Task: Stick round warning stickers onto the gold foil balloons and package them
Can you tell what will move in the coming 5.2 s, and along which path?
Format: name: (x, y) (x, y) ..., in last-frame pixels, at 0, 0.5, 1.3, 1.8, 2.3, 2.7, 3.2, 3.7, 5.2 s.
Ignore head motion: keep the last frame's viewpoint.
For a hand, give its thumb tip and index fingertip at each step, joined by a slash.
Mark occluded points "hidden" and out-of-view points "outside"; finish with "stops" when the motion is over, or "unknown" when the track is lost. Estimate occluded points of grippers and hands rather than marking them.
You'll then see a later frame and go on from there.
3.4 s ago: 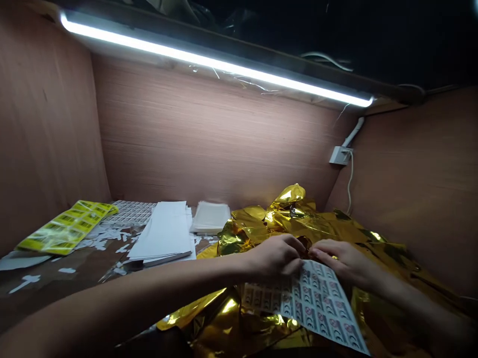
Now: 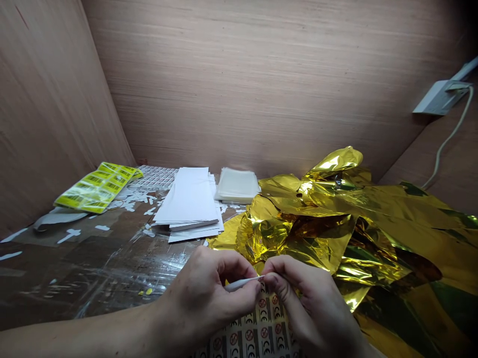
sheet of warning stickers: (255, 328) (257, 327) (260, 339) (275, 345) (290, 352) (303, 357) (300, 349) (302, 351) outside
bunch of gold foil balloons: (280, 244) (280, 244) (280, 244) (280, 244) (245, 287) (251, 273) (263, 269) (271, 264) (272, 264)
left hand: (257, 285)/(254, 297) (259, 286)/(250, 308) (256, 296)/(234, 310) outside unknown
right hand: (268, 275)/(265, 291) (268, 273)/(271, 297) (269, 282)/(258, 289) (265, 262)/(264, 275) (251, 260)/(255, 271) (261, 257)/(267, 268) (264, 263)/(265, 272) (243, 269)/(243, 286) (236, 274)/(235, 277)

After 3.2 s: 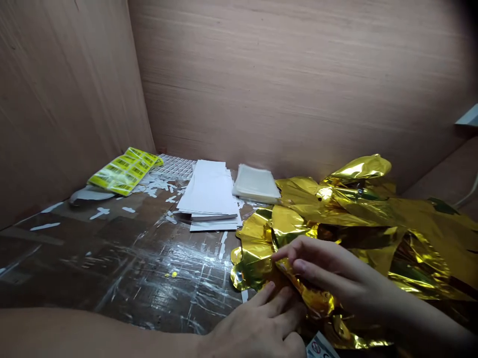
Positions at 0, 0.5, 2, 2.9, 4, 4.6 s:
sheet of warning stickers: (321, 348) (325, 351) outside hidden (329, 347) (318, 340)
bunch of gold foil balloons: (288, 266) (295, 262) (295, 263) (304, 269) (306, 252) (306, 252)
small warning sticker: hidden hidden hidden hidden (310, 297) (319, 307)
left hand: (298, 340)/(284, 340) (300, 341)/(306, 323) (297, 346)/(291, 344) unknown
right hand: (292, 260)/(290, 270) (265, 264)/(265, 280) (257, 268)/(255, 271) (331, 325)/(297, 281) (308, 304)/(289, 272) (318, 312)/(300, 271)

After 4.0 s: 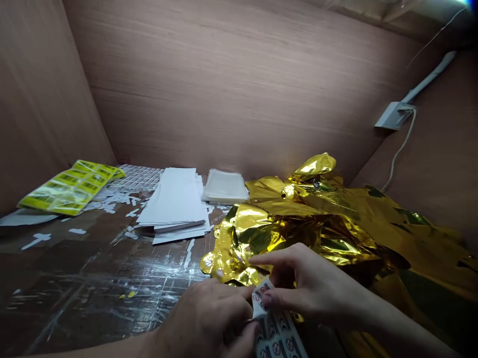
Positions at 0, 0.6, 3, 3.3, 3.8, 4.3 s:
sheet of warning stickers: (276, 333) (266, 329) hidden (257, 315) (254, 310) (246, 314)
bunch of gold foil balloons: (265, 249) (265, 249) (258, 252) (260, 257) (254, 248) (262, 256)
left hand: (250, 324)/(252, 335) (264, 310)/(256, 314) unknown
right hand: (259, 298)/(248, 271) (268, 303)/(257, 268) (265, 285)/(247, 252) (278, 271)/(266, 241) (242, 270)/(238, 231) (266, 250)/(260, 222)

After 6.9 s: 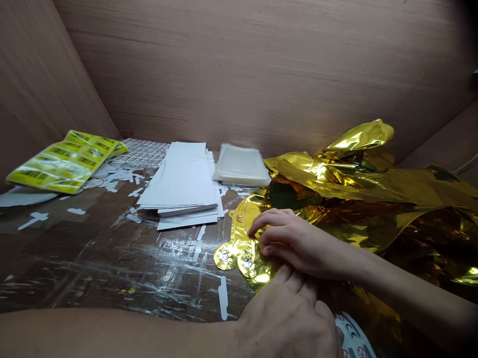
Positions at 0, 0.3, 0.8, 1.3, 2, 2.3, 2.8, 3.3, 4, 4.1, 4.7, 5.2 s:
sheet of warning stickers: (353, 338) (355, 342) outside outside outside (372, 357) hidden hidden hidden hidden hidden hidden
bunch of gold foil balloons: (280, 251) (280, 251) (290, 252) (291, 247) (291, 247) (291, 247) (291, 246) (300, 242) (308, 253) (308, 252) (305, 244) (306, 250)
small warning sticker: (263, 251) (263, 253) (260, 260) (257, 268) hidden hidden hidden hidden hidden hidden hidden hidden
left hand: (331, 327)/(313, 313) (327, 324)/(313, 307) (339, 333)/(323, 309) (349, 343)/(353, 330) (336, 327)/outside (339, 345)/(318, 345) outside/(327, 351) (332, 333)/(316, 328) (321, 322)/(322, 289) (315, 320)/(318, 287) (301, 305)/(301, 274) (327, 318)/(312, 275)
right hand: (263, 247)/(266, 259) (259, 251)/(262, 255) (310, 273)/(298, 271) (354, 325)/(333, 279) (361, 317)/(348, 332) (375, 255)/(361, 238) (246, 262)/(236, 249) (288, 255)/(280, 253) (274, 252)/(258, 253) (278, 253)/(262, 257) (305, 245)/(291, 251) (299, 245)/(289, 249)

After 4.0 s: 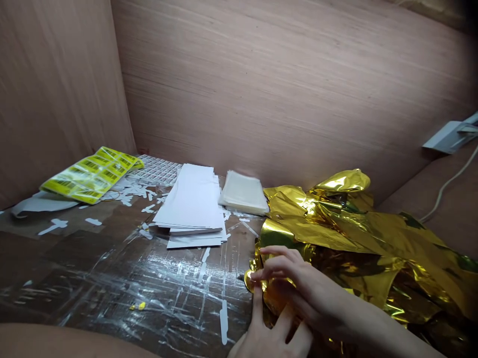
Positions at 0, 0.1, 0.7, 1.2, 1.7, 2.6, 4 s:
bunch of gold foil balloons: (302, 283) (302, 283) (300, 275) (301, 281) (306, 286) (310, 289) (318, 298)
left hand: (313, 355)/(314, 322) (308, 353)/(310, 319) (294, 337)/(295, 305) (318, 354)/(305, 307) outside/(317, 316) outside/(313, 353) outside/(308, 314)
right hand: (274, 279)/(260, 279) (277, 281)/(263, 284) (300, 276)/(288, 280) (296, 274)/(287, 278) (275, 276)/(273, 289) (272, 275)/(270, 291) (270, 269)/(256, 249)

